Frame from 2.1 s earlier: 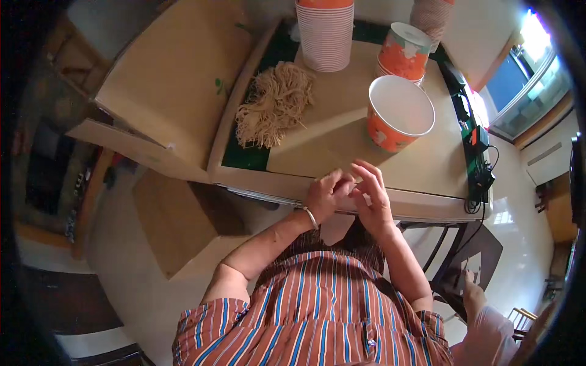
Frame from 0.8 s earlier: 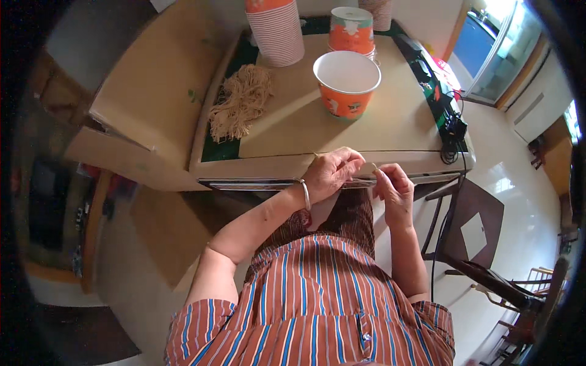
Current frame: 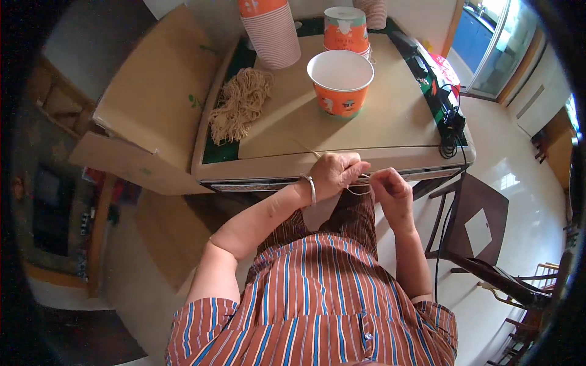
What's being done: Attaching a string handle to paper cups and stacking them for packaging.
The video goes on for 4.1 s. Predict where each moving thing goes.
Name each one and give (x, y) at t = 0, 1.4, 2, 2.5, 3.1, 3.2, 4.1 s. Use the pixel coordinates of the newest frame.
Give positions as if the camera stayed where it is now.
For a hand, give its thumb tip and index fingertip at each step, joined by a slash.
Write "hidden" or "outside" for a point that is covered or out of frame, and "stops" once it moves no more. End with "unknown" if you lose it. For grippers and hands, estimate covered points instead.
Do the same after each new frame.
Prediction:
orange paper cup with white interior: (341, 82) (329, 102) stops
piece of beige string: (359, 191) (339, 175) (333, 177) (334, 176) (333, 177) (333, 177) (368, 131)
left hand: (363, 166)/(352, 173) (335, 129)/(336, 120) (337, 133)/(338, 127) (339, 133)/(339, 128) (352, 120)/(355, 115) (355, 119)/(357, 117) (344, 102)/(344, 100)
right hand: (371, 181)/(373, 180) (369, 143)/(373, 141) (362, 138)/(364, 137) (357, 135)/(362, 136) (358, 133)/(362, 135) (357, 133)/(361, 135) (374, 140)/(375, 144)

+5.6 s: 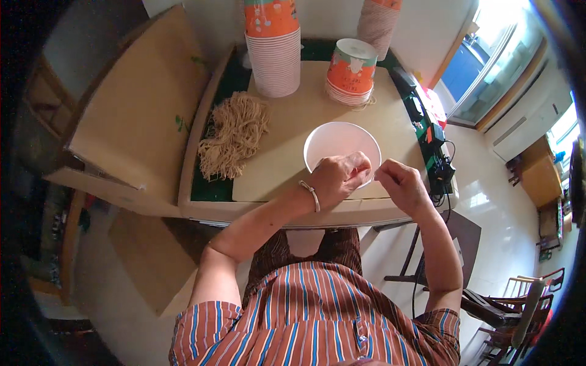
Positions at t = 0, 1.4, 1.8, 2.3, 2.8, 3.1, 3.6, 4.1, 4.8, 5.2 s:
orange paper cup with white interior: (342, 154) (343, 154) (348, 155) (348, 156) (351, 157) (353, 158) (350, 154) (352, 153) stops
piece of beige string: (372, 178) (380, 185) (376, 186) (373, 191) (373, 186) (372, 179) (373, 181) (373, 182) (378, 204) (378, 192)
left hand: (364, 174)/(364, 169) (369, 172)/(367, 169) (371, 170)/(369, 167) (375, 171)/(375, 170) (376, 169)/(378, 168) (377, 169)/(379, 170) (381, 165)/(381, 164) (380, 162)/(381, 162) (373, 209)/(377, 193) (377, 200)/(383, 190)
right hand: (379, 174)/(380, 177) (391, 185)/(392, 185) (387, 189)/(387, 186) (382, 181)/(383, 176) (386, 188)/(376, 180) (391, 190)/(383, 183) (388, 184)/(387, 176) (387, 184)/(390, 179) (390, 182)/(380, 187) (388, 184)/(375, 185)

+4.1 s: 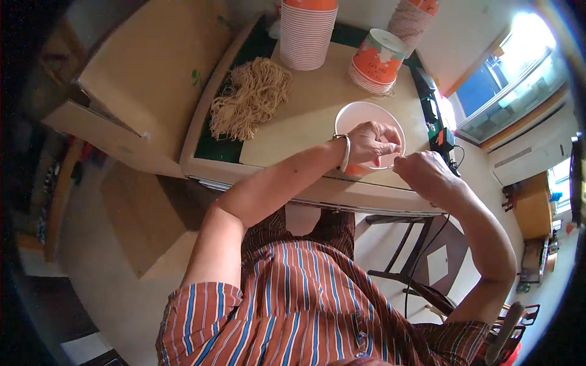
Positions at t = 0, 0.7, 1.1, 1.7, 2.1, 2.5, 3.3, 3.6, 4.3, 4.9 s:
orange paper cup with white interior: (369, 137) (372, 141) (372, 141) (372, 141) (372, 141) (372, 141) (385, 141) (386, 138) (360, 135) (359, 134)
piece of beige string: (387, 168) (388, 191) (389, 179) stops
left hand: (399, 150)/(398, 151) (383, 194)/(387, 180) (387, 187)/(394, 179) (386, 188)/(384, 185) (389, 184)/(384, 179) (388, 184)/(386, 179) (389, 169)/(389, 162) (389, 165)/(393, 160) (381, 154)/(398, 142) (381, 149)/(383, 141)
right hand: (400, 173)/(403, 169) (404, 171)/(393, 175) (400, 173)/(388, 172) (399, 177)/(391, 176) (397, 169)/(389, 172) (396, 172)/(393, 174) (393, 171)/(391, 174) (395, 168)/(394, 171) (392, 158)/(390, 159) (391, 157)/(389, 157)

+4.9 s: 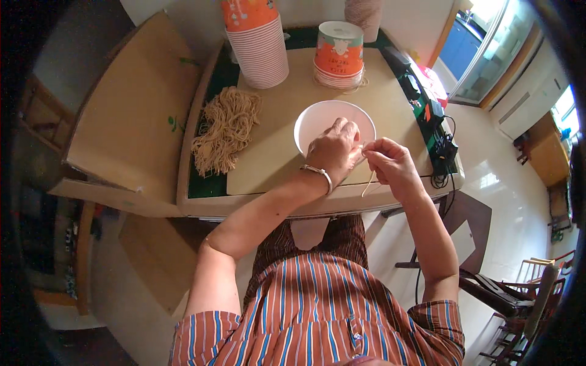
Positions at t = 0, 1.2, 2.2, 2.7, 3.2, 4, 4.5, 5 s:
piece of beige string: (371, 177) (366, 185) stops
left hand: (355, 146)/(355, 138) (357, 154)/(353, 151) (359, 155)/(356, 152) (357, 152)/(354, 151) (359, 152)/(360, 148) stops

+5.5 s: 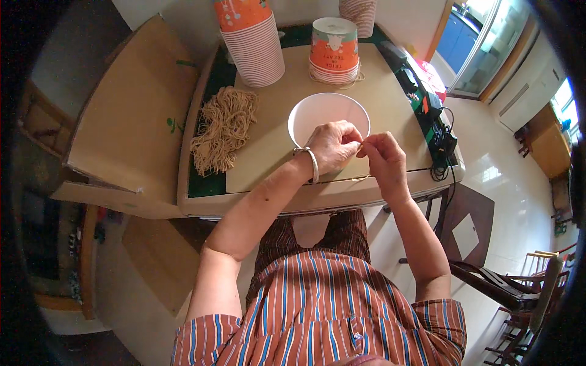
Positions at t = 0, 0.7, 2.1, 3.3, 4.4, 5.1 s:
piece of beige string: (363, 177) (364, 178) (374, 164) (377, 164) (372, 165) (371, 165)
left hand: (358, 144)/(358, 140) (356, 144)/(359, 144) (360, 152)/(367, 144) (362, 157)/(366, 152) (359, 158)/(364, 153) (360, 161)/(362, 157)
right hand: (364, 144)/(365, 144) (369, 146)/(369, 145) (372, 143)/(373, 142) (374, 149)/(375, 148) (371, 154)/(373, 153) (370, 153)/(372, 154)

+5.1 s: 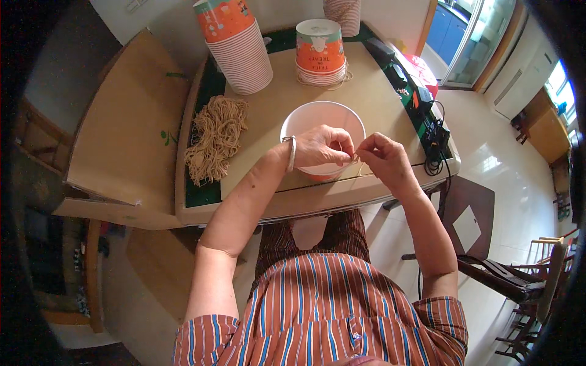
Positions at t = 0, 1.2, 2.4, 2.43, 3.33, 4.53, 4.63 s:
left hand: (348, 161)/(351, 158) (343, 153)/(346, 144) (350, 154)/(348, 151) stops

